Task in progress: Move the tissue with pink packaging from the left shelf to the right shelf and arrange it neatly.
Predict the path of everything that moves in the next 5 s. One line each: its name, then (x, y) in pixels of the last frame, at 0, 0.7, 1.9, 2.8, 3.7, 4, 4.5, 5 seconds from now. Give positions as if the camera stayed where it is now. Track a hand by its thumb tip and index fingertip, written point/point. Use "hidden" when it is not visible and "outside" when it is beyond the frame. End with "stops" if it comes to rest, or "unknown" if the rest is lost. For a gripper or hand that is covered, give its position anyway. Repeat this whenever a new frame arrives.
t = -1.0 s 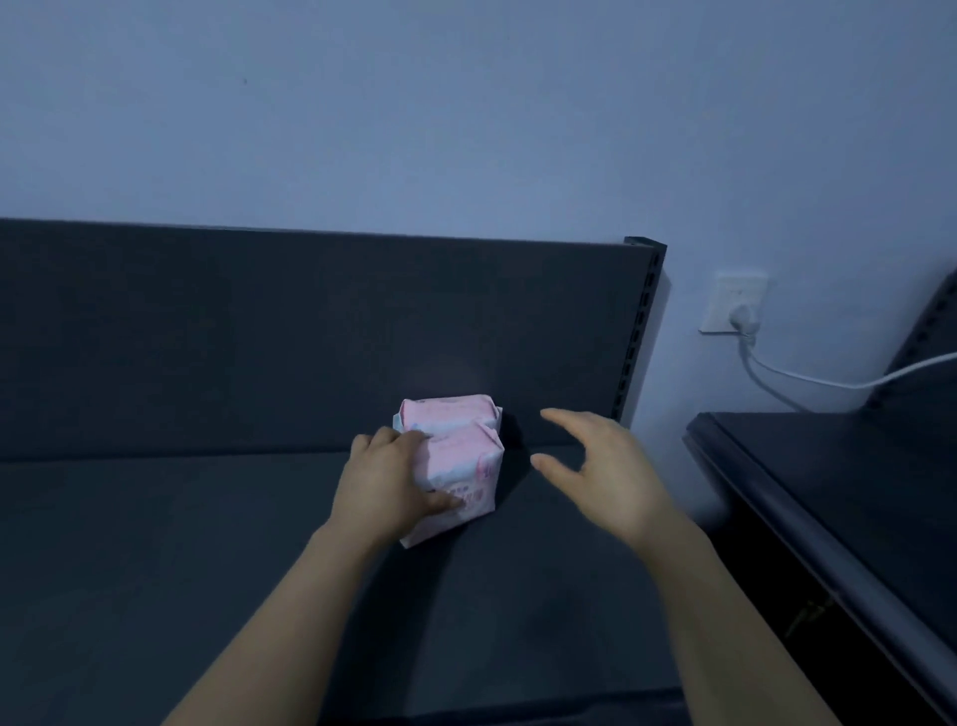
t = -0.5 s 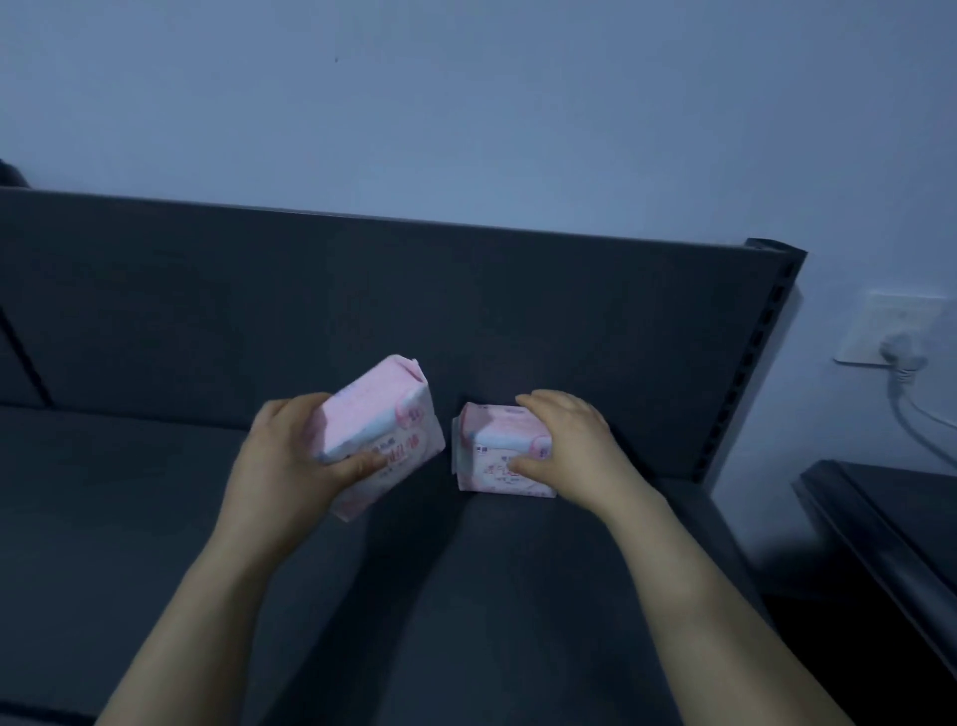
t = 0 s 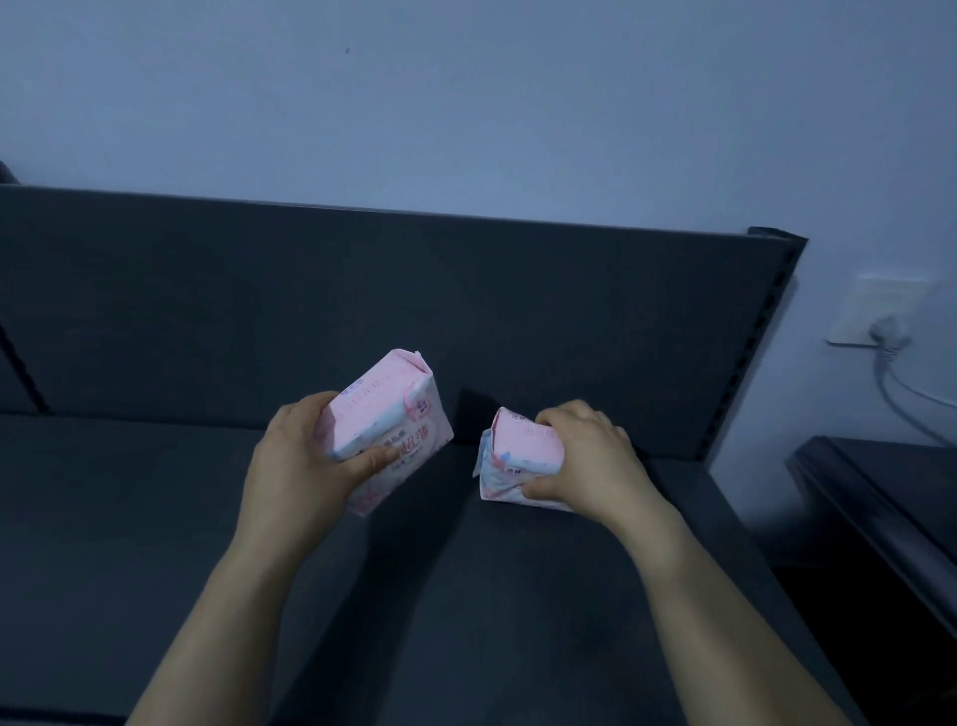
pink tissue pack: (387, 428) (591, 698) hidden hidden hidden hidden hidden hidden
pink tissue pack: (526, 461) outside hidden hidden hidden hidden hidden hidden
left hand: (395, 446)/(354, 400) (589, 723)/(578, 591) unknown
right hand: (522, 485)/(532, 429) outside unknown

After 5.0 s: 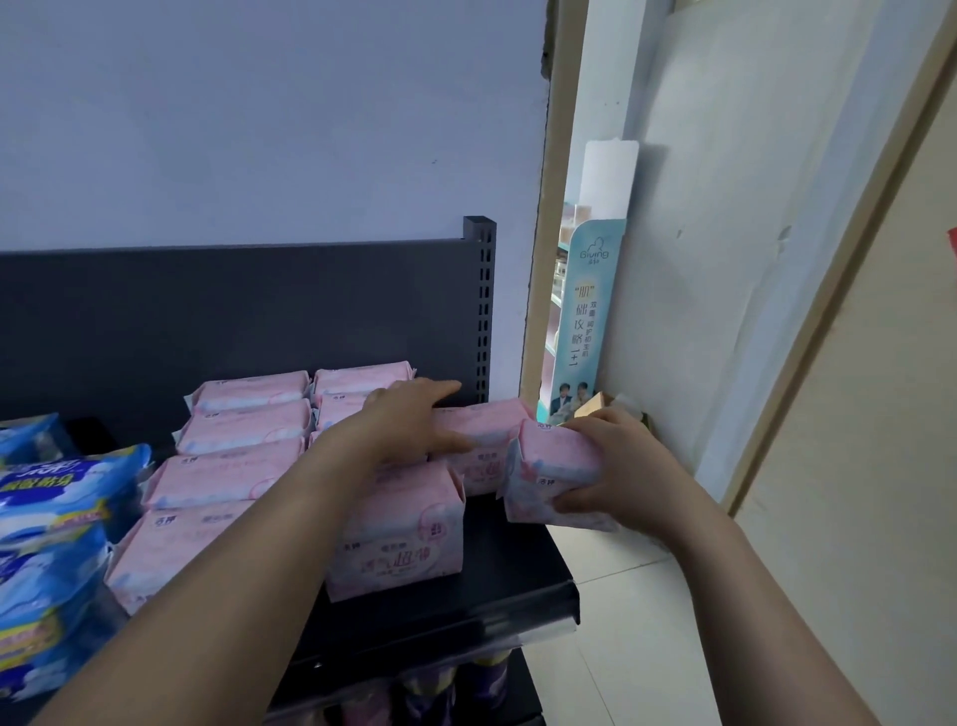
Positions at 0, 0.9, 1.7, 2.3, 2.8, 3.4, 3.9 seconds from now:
pink tissue pack: (558, 476) (488, 506) (499, 512) (499, 512) (498, 518) (492, 520) (481, 524)
left hand: (473, 437)/(456, 381) (418, 530)/(416, 462) (465, 512)/(452, 472) (465, 524)/(453, 481) (398, 568)/(379, 466) (389, 552)/(362, 487) (296, 560)/(268, 500)
right hand: (545, 493)/(549, 432) (480, 523)/(483, 431) (500, 437)/(497, 400) (500, 446)/(501, 419) (471, 479)/(478, 411) (458, 544)/(450, 447) (396, 554)/(412, 448)

